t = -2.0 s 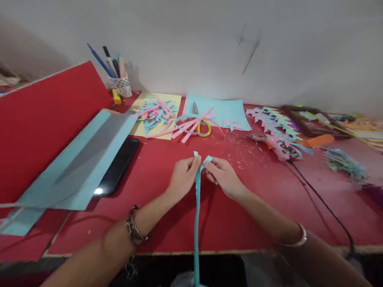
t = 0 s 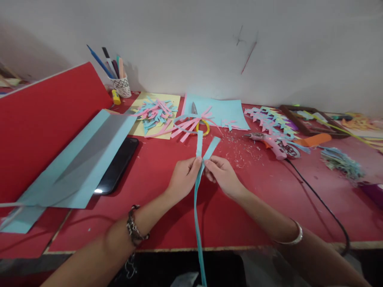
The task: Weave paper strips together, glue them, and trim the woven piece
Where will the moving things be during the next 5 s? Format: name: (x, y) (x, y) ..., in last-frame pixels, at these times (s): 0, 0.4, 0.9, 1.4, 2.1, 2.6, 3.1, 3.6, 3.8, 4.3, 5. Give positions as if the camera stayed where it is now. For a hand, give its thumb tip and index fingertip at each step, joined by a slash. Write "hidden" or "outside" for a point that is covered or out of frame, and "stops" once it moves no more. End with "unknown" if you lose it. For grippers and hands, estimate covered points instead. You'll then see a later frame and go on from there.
light blue paper strip: (196, 191) (194, 188) (196, 183) (198, 176) (200, 169) (201, 163) (198, 158) (198, 155) (202, 152) (195, 149) (198, 147)

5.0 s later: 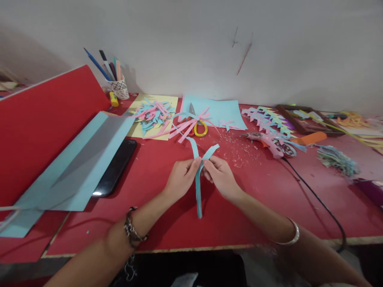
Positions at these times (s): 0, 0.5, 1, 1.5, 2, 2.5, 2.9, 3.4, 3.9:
light blue paper strip: (195, 147) (197, 143) (197, 142) (190, 139) (196, 138) (198, 134) (191, 132) (197, 131) (196, 129)
left hand: (200, 157)/(202, 177) (200, 158)/(206, 178) (201, 158)/(204, 176) (197, 156)/(197, 176) (200, 160)/(203, 179) (201, 161)/(198, 181) (196, 155)/(191, 176) (199, 161)/(198, 181) (202, 159)/(202, 179)

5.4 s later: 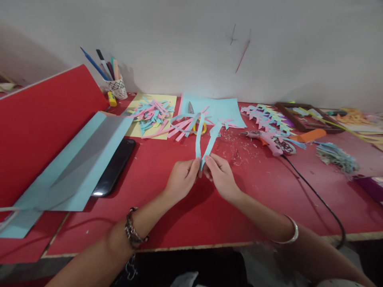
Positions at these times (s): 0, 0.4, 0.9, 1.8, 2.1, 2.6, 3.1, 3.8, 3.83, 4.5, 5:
light blue paper strip: (200, 128) (196, 126) (188, 125) (197, 169) (204, 165) (217, 164) (220, 147) (215, 173) (214, 173) (205, 153) (208, 146)
light blue paper strip: hidden hidden (215, 141) (203, 177) stops
left hand: (199, 159)/(198, 179) (197, 159)/(195, 179) (193, 152)/(191, 174) (179, 191)/(179, 199) (180, 186)/(177, 191) (189, 186)/(186, 196) (198, 162)/(188, 174) (191, 171)/(183, 176) (191, 171)/(184, 176) (193, 164)/(190, 175) (181, 161)/(184, 146)
right hand: (204, 156)/(209, 172) (201, 162)/(203, 176) (202, 162)/(208, 173) (203, 156)/(198, 146) (206, 153)/(202, 154) (221, 164)/(223, 168) (230, 143)/(229, 142) (209, 185)/(207, 180) (210, 183)/(208, 178) (215, 163)/(212, 167) (211, 164)/(213, 168)

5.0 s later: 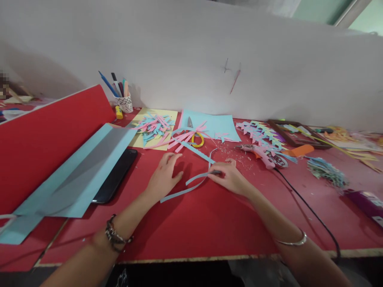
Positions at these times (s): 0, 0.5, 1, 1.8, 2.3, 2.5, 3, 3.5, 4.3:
light blue paper strip: (205, 157) (205, 167) (202, 192) (215, 176) (207, 180) (203, 187) (199, 176) (200, 176) (203, 172)
left hand: (179, 171)/(182, 157) (188, 179)/(202, 166) (193, 184)/(200, 189) (192, 177)/(186, 184) (201, 181)/(198, 192) (205, 190)/(194, 197) (196, 178)/(191, 186) (196, 178)/(199, 182) (191, 169)/(192, 174)
right hand: (207, 174)/(209, 179) (206, 194)/(205, 198) (222, 209)/(218, 221) (226, 155)/(224, 163) (205, 169)/(208, 177) (205, 168)/(207, 177) (201, 176)/(202, 183) (202, 177)/(200, 183) (204, 174)/(205, 178)

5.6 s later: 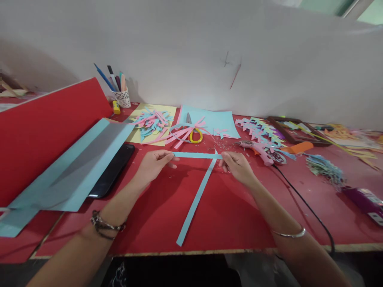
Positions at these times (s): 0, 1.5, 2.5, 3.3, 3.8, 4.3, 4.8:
light blue paper strip: (196, 155) (185, 155) (178, 154) stops
light blue paper strip: (198, 196) (205, 195) (208, 195) (234, 174) (224, 166) (204, 175) (191, 164)
left hand: (174, 154)/(176, 158) (180, 163)/(180, 153) (199, 197)/(206, 162) (203, 193)/(195, 195) (190, 168)/(181, 176) (198, 175)/(198, 185) (197, 179)/(192, 192)
right hand: (220, 152)/(221, 168) (208, 182)/(206, 186) (196, 183)/(194, 187) (220, 185)/(210, 176) (232, 156)/(231, 170) (203, 166)/(213, 178) (197, 181)/(197, 182)

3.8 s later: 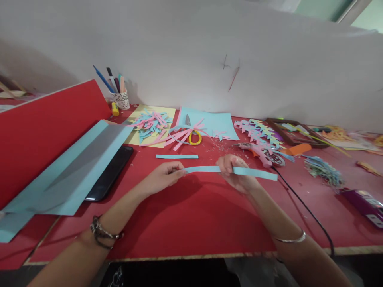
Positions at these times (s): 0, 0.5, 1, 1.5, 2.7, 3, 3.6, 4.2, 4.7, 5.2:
light blue paper strip: (223, 169) (203, 178) (190, 167) (193, 170) (196, 176) (197, 175) (197, 173) (197, 172) (197, 172) (200, 169)
left hand: (189, 170)/(180, 179) (197, 177)/(197, 187) (196, 182)/(191, 194) (196, 178)/(184, 199) (189, 174)/(189, 173) (190, 174)/(192, 166) (187, 172)/(187, 178) (188, 172)/(185, 175) (186, 170)/(184, 176) (181, 164)/(178, 170)
right hand: (231, 158)/(230, 172) (202, 169)/(212, 180) (196, 183)/(196, 185) (193, 189)/(196, 193) (199, 177)/(202, 184) (198, 175)/(205, 183) (199, 174)/(204, 180) (198, 172)/(198, 178) (199, 173)/(198, 179) (203, 173)/(203, 177)

